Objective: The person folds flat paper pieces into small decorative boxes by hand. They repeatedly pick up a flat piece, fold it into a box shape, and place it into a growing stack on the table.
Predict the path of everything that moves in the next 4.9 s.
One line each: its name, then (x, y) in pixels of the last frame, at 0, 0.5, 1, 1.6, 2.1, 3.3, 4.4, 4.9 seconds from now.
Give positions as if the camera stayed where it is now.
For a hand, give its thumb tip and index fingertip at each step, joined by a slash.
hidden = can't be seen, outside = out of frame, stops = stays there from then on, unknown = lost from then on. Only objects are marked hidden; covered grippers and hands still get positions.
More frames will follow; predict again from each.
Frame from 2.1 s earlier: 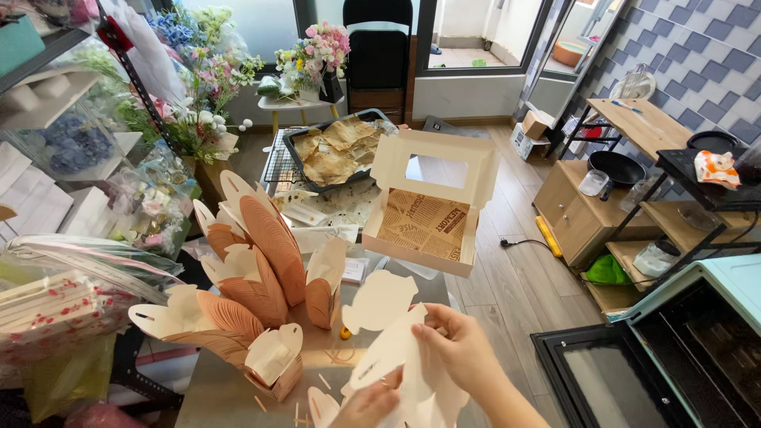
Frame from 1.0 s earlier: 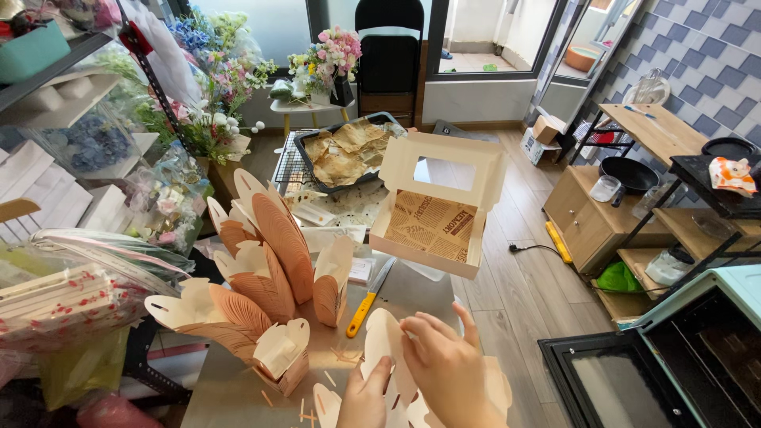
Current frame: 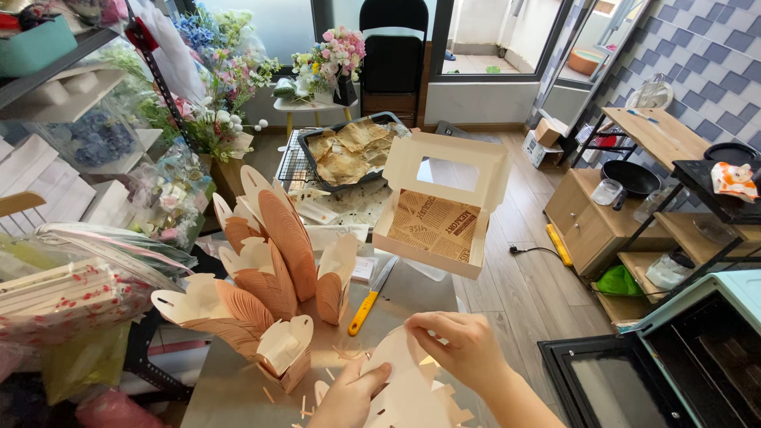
peach printed paper favor box: (402, 380) (391, 353) (423, 374) (409, 357) (408, 362) (390, 367) (405, 378) (398, 383)
left hand: (385, 365)/(391, 354) (338, 341)/(353, 336) (384, 399)/(393, 350) (388, 334)/(399, 329) (390, 337)/(396, 311) (387, 339)/(389, 326) (402, 356)/(400, 353) (413, 375)/(396, 356)
right hand: (415, 331)/(414, 323) (443, 334)/(456, 299) (447, 342)/(434, 340) (454, 338)/(449, 322) (454, 353)/(448, 333) (431, 376)/(428, 350) (413, 347)/(412, 336) (411, 348)/(403, 317)

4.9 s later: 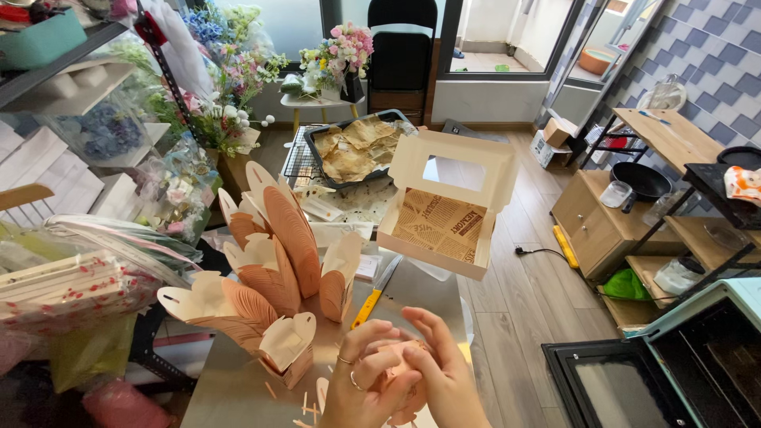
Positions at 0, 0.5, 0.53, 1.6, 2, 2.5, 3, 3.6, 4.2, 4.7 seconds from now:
peach printed paper favor box: (400, 383) (397, 375) (398, 377) (356, 381) (350, 384) (266, 365) (271, 353) (272, 342) (278, 347) (287, 346)
left hand: (415, 376)/(398, 356) (411, 410)/(389, 343) (410, 414)/(396, 355) (383, 409)/(372, 363) (362, 424)/(347, 360) (311, 376)/(256, 347) (304, 375)/(273, 344) (302, 372)/(278, 349) (299, 369)/(269, 343) (306, 399)/(281, 401)
right hand: (413, 348)/(405, 317) (410, 356)/(409, 339) (409, 356)/(407, 340) (368, 381)/(365, 373) (347, 404)/(347, 335) (302, 359)/(279, 353) (311, 356)/(310, 357) (298, 351)/(309, 350) (304, 368)/(305, 352) (419, 409)/(441, 367)

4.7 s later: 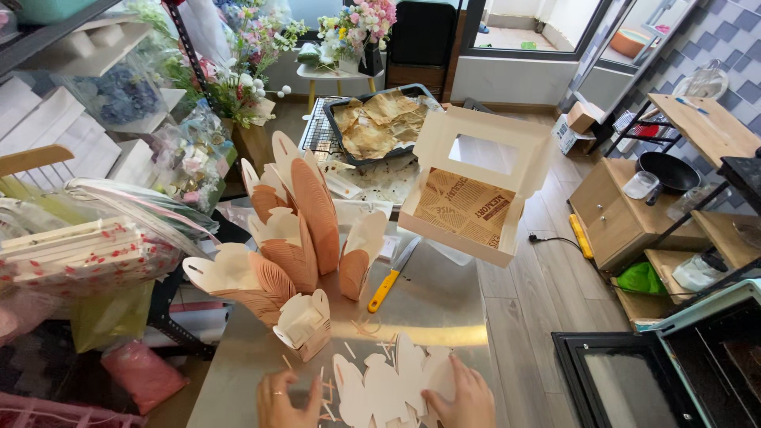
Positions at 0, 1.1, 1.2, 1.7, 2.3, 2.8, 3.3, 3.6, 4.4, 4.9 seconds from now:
peach printed paper favor box: (392, 383) (466, 385) (450, 349) (408, 326) (405, 339) (401, 334) (436, 357) (409, 358) (436, 378) (418, 360)
left hand: (320, 375)/(296, 376) (442, 362)/(446, 354) (435, 350)/(438, 343) (410, 345)/(425, 345) (396, 350)/(412, 345) (403, 357)/(414, 350) (369, 341)/(405, 334) (386, 328)/(406, 334) (411, 337)/(427, 344) (393, 325)/(410, 330)
right hand: (429, 392)/(454, 353) (477, 365)/(476, 354) (465, 369)/(462, 358) (453, 343)/(446, 342) (434, 349)/(440, 344) (426, 345)/(432, 338) (437, 334)/(437, 325) (417, 339)/(427, 330) (428, 317)/(429, 293) (434, 334)/(436, 294)

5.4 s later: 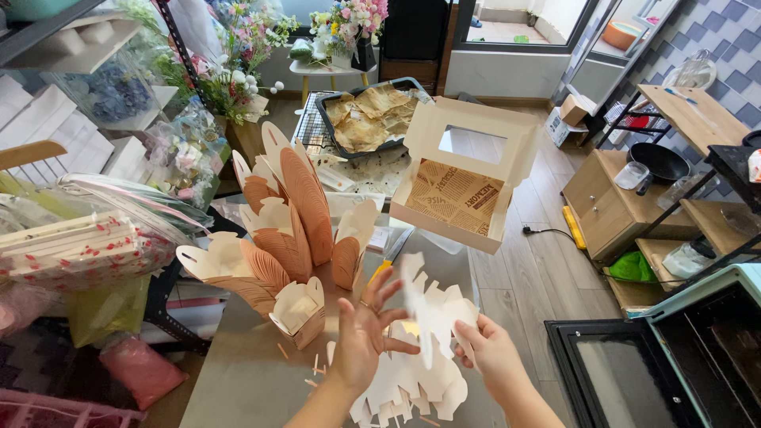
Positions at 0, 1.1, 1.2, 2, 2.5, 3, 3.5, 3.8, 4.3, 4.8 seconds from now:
peach printed paper favor box: (434, 315) (414, 330) (414, 331) (409, 332) (410, 334) (413, 330) (414, 335) (432, 332) (414, 371) (415, 366)
left hand: (352, 294)/(395, 276) (412, 311)/(408, 307) (410, 308)/(406, 305) (404, 304)/(405, 298) (402, 307)/(405, 306) (407, 306)/(409, 295) (419, 323)/(419, 314) (413, 314)/(419, 310) (421, 351)/(407, 343) (417, 340)/(413, 331)
right hand: (456, 323)/(450, 324) (438, 318)/(432, 300) (440, 317)/(435, 298) (443, 329)/(440, 318) (450, 330)/(448, 321) (445, 337)/(444, 322) (444, 330)/(447, 324) (458, 331)/(465, 315) (424, 345)/(432, 331) (432, 339)/(447, 341)

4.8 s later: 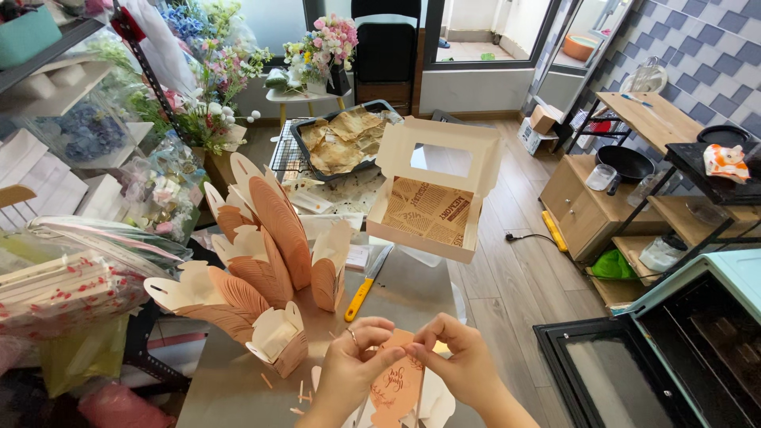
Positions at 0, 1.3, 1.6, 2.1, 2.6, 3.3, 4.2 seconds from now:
peach printed paper favor box: (396, 378) (380, 361) (352, 359) (264, 355) (274, 339) (271, 327) (283, 332)
left hand: (396, 351)/(392, 342) (402, 382)/(366, 339) (354, 369)/(333, 336) (301, 375)/(237, 350) (299, 355)/(262, 336) (290, 353)/(247, 339) (288, 365)/(260, 332)
right hand: (410, 348)/(425, 349) (401, 353)/(389, 338) (373, 368)/(367, 325) (287, 342)/(267, 340) (301, 333)/(303, 332) (363, 416)/(341, 363) (303, 351)/(290, 346)

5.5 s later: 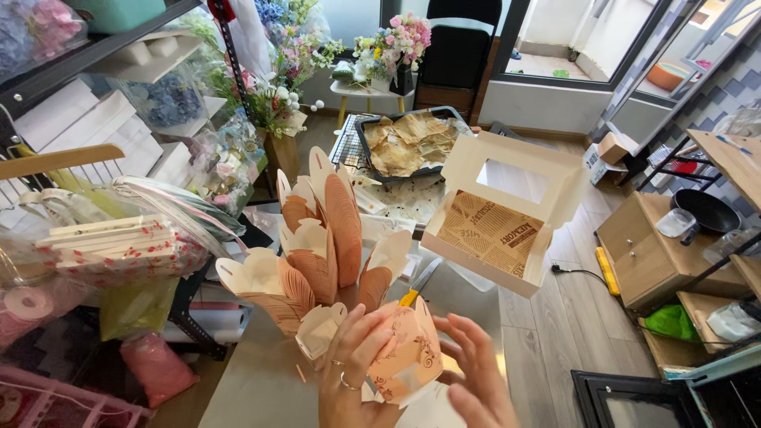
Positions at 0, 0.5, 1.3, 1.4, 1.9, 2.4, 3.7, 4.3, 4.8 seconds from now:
peach printed paper favor box: (402, 353) (409, 351) (413, 364) (414, 364) (415, 385) (312, 349) (323, 335) (301, 331) (296, 328)
left hand: (418, 372)/(386, 332) (436, 376)/(416, 349) (433, 386)/(422, 362) (433, 388)/(416, 359) (422, 405)/(388, 351) (340, 380)/(287, 343) (334, 360)/(314, 323) (316, 357)/(283, 333) (307, 356)/(268, 327)
right hand: (449, 381)/(449, 320) (431, 376)/(432, 324) (436, 378)/(439, 338) (436, 378)/(441, 337) (434, 403)/(430, 340) (339, 345)/(317, 328) (341, 361)/(342, 368) (393, 356)/(398, 340) (451, 426)/(474, 383)

